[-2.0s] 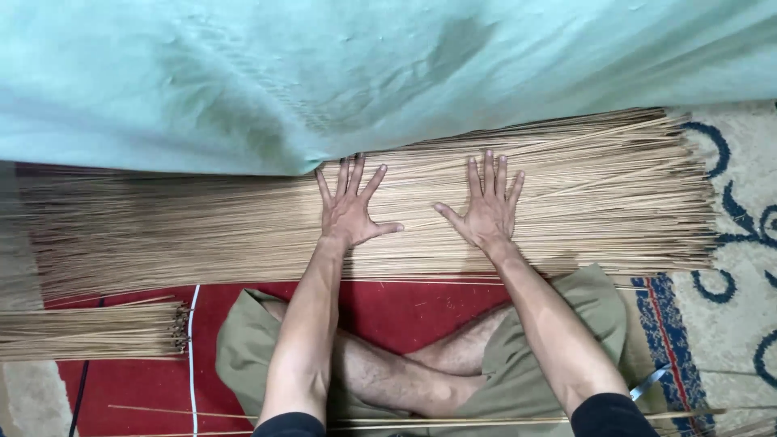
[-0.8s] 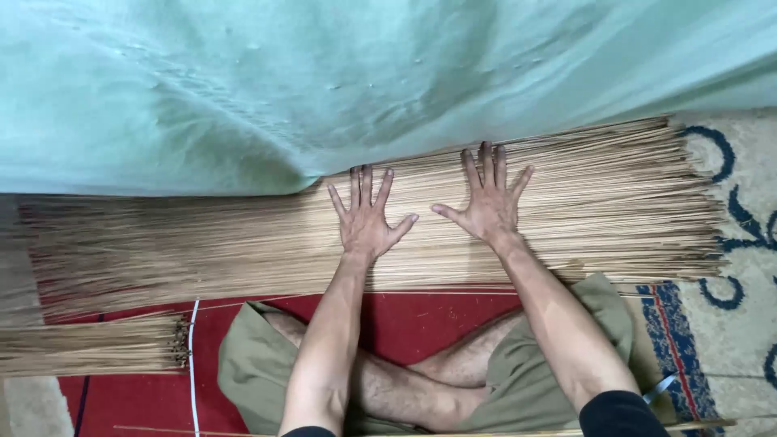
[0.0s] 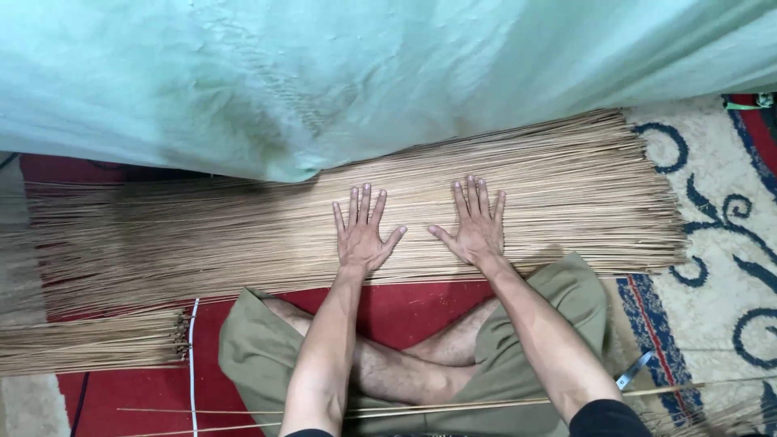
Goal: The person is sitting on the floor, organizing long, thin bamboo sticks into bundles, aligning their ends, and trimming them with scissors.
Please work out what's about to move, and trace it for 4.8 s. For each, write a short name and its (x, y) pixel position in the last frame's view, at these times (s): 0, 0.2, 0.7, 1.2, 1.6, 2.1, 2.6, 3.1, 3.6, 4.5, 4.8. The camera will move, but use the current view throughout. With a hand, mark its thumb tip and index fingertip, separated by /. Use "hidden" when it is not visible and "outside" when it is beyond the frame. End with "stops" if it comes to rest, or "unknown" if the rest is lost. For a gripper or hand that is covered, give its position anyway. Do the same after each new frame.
large spread pile of bamboo sticks: (370, 222) (369, 224) (371, 227) (368, 224) (368, 220) (374, 215) (348, 195) stops
small bundle of bamboo sticks: (419, 408) (419, 408) (419, 408) (419, 408) (419, 408) (419, 408) (419, 408) (419, 408) (419, 408) (406, 375) (410, 363)
thin bamboo stick: hidden hidden hidden hidden hidden hidden (403, 221) (414, 232) (412, 382) hidden hidden
left hand: (404, 228)/(384, 193) (404, 216)/(382, 178) (403, 237)/(382, 198) (406, 239)/(386, 199) (414, 232)/(394, 179) (399, 226)/(383, 193) (378, 233)/(379, 232) (373, 241)/(375, 237) (354, 391)/(358, 384) (393, 398)/(377, 370) (485, 386)/(481, 361)
right hand: (429, 227)/(457, 185) (426, 211)/(455, 171) (427, 233)/(456, 193) (427, 233)/(456, 191) (426, 219)/(458, 170) (455, 218)/(472, 187) (481, 224)/(481, 220) (498, 226)/(503, 220) (510, 375)/(510, 367) (511, 365)/(519, 353) (693, 323)/(724, 333)

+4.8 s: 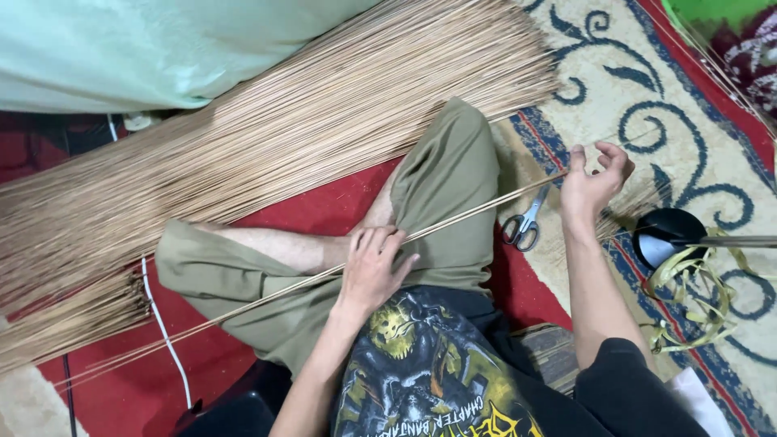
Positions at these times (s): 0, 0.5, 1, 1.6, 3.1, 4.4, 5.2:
small bundle of bamboo sticks: (352, 265) (359, 257) (360, 249) (356, 253) (352, 254) (329, 289) (329, 289)
left hand: (416, 255)/(405, 233) (444, 218)/(444, 211) (443, 216)/(442, 211) (442, 220)/(442, 217) (441, 217)/(443, 215) (327, 201)/(319, 183) (264, 182)/(259, 174)
right hand: (575, 148)/(598, 146) (606, 141)/(583, 137) (596, 143)/(579, 145) (562, 150)/(568, 153) (579, 148)/(557, 152) (408, 145)/(420, 117) (356, 137)/(358, 135)

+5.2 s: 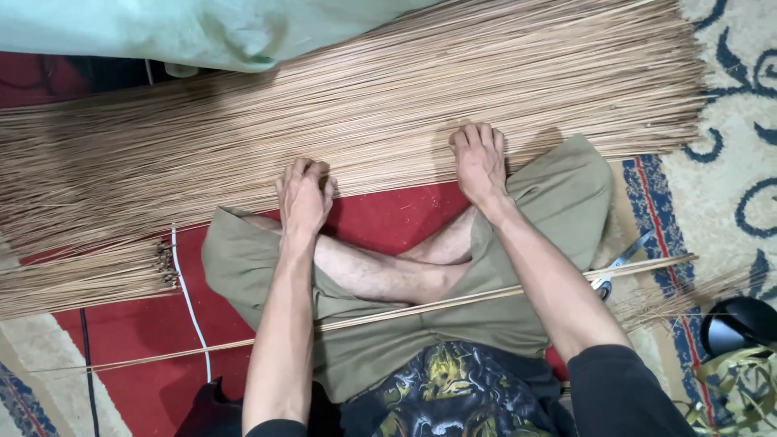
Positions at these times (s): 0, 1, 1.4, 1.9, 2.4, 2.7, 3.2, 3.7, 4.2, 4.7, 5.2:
small bundle of bamboo sticks: (388, 314) (388, 314) (394, 331) (389, 328) (394, 325) (392, 326) (394, 343) stops
thin bamboo stick: (382, 163) (386, 305) (399, 358) hidden hidden hidden hidden hidden hidden hidden hidden
thin bamboo stick: hidden hidden hidden hidden hidden hidden hidden hidden (397, 183) (395, 193) (384, 310)
left hand: (334, 182)/(329, 171) (317, 332)/(310, 328) (346, 377)/(341, 372) (327, 374)/(323, 371) (286, 373)/(280, 365) (282, 373)/(279, 354) (375, 258)/(371, 238) (362, 210)/(372, 193) (359, 204)/(368, 190) (358, 206)/(368, 194) (334, 326)/(346, 314)
right hand: (450, 146)/(452, 144) (523, 257)/(526, 247) (524, 330)/(521, 321) (499, 327)/(498, 321) (484, 330)/(488, 323) (483, 331)/(486, 322) (481, 227)/(480, 219) (473, 182)/(470, 178) (473, 170)/(473, 172) (481, 182)/(481, 177) (529, 284)/(527, 279)

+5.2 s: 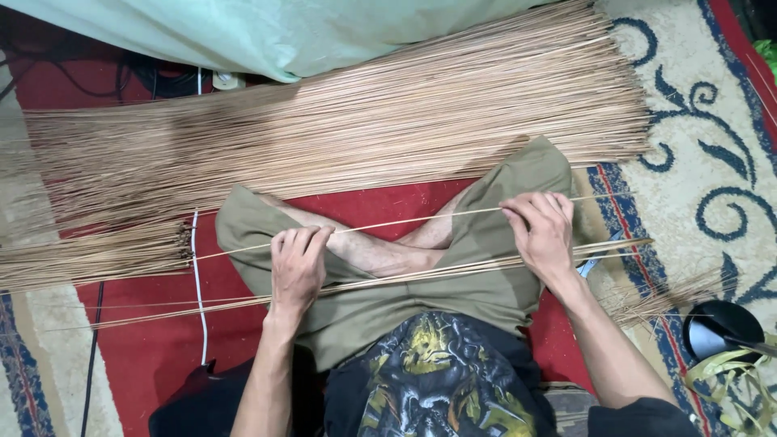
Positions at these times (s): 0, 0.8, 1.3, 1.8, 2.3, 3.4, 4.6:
small bundle of bamboo sticks: (379, 282) (382, 278) (382, 288) (382, 288) (382, 288) (382, 288) (382, 307)
thin bamboo stick: (370, 227) (383, 282) hidden hidden hidden hidden hidden
thin bamboo stick: hidden hidden hidden hidden (382, 161) (359, 265) hidden
left hand: (323, 238)/(335, 227) (334, 287)/(334, 285) (348, 241)/(345, 240) (359, 184)/(355, 185) (364, 177)/(363, 169) (318, 278)/(317, 272) (342, 324)/(327, 308)
right hand: (502, 210)/(500, 207) (500, 267)/(501, 260) (483, 240)/(483, 227) (458, 175)/(457, 168) (449, 158)/(449, 158) (480, 247)/(481, 243) (470, 284)/(469, 282)

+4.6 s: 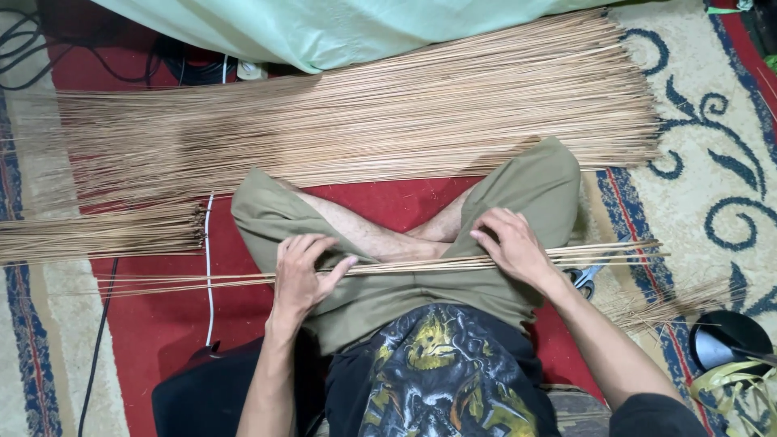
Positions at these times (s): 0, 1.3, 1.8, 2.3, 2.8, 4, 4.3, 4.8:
small bundle of bamboo sticks: (388, 267) (392, 275) (392, 275) (392, 275) (392, 269) (391, 285) stops
thin bamboo stick: hidden (380, 156) (377, 156) (362, 203) (383, 258) hidden hidden hidden
left hand: (354, 258)/(340, 242) (385, 163)/(387, 154) (368, 161)/(384, 152) (361, 208)/(372, 197) (352, 262)/(355, 259) (376, 168)/(377, 161) (375, 163)/(376, 156) (376, 146)/(372, 148)
right hand: (475, 235)/(475, 234) (453, 152)/(452, 152) (474, 148)/(470, 146) (480, 171)/(476, 169) (476, 254)/(474, 251) (464, 155)/(459, 152) (465, 153)/(463, 151) (472, 140)/(469, 138)

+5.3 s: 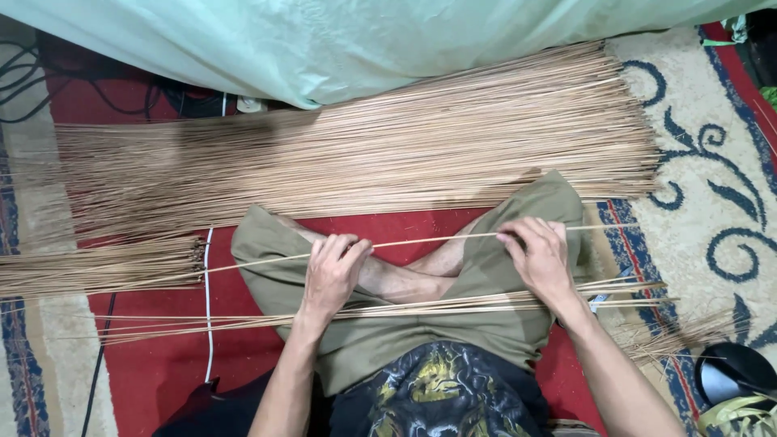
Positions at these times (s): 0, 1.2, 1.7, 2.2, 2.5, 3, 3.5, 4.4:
thin bamboo stick: hidden hidden hidden (386, 187) (387, 186) (372, 270) (378, 314) hidden
left hand: (370, 249)/(371, 244) (369, 234)/(360, 236) (375, 200)/(372, 194) (381, 199)/(379, 182) (379, 187)/(379, 184) (363, 275)/(365, 269) (338, 316)/(338, 313) (372, 215)/(369, 212)
right hand: (497, 238)/(497, 235) (473, 227)/(474, 225) (462, 189)/(462, 186) (456, 182)/(458, 183) (462, 182)/(464, 178) (489, 260)/(487, 256) (455, 307)/(452, 304) (463, 217)/(463, 212)

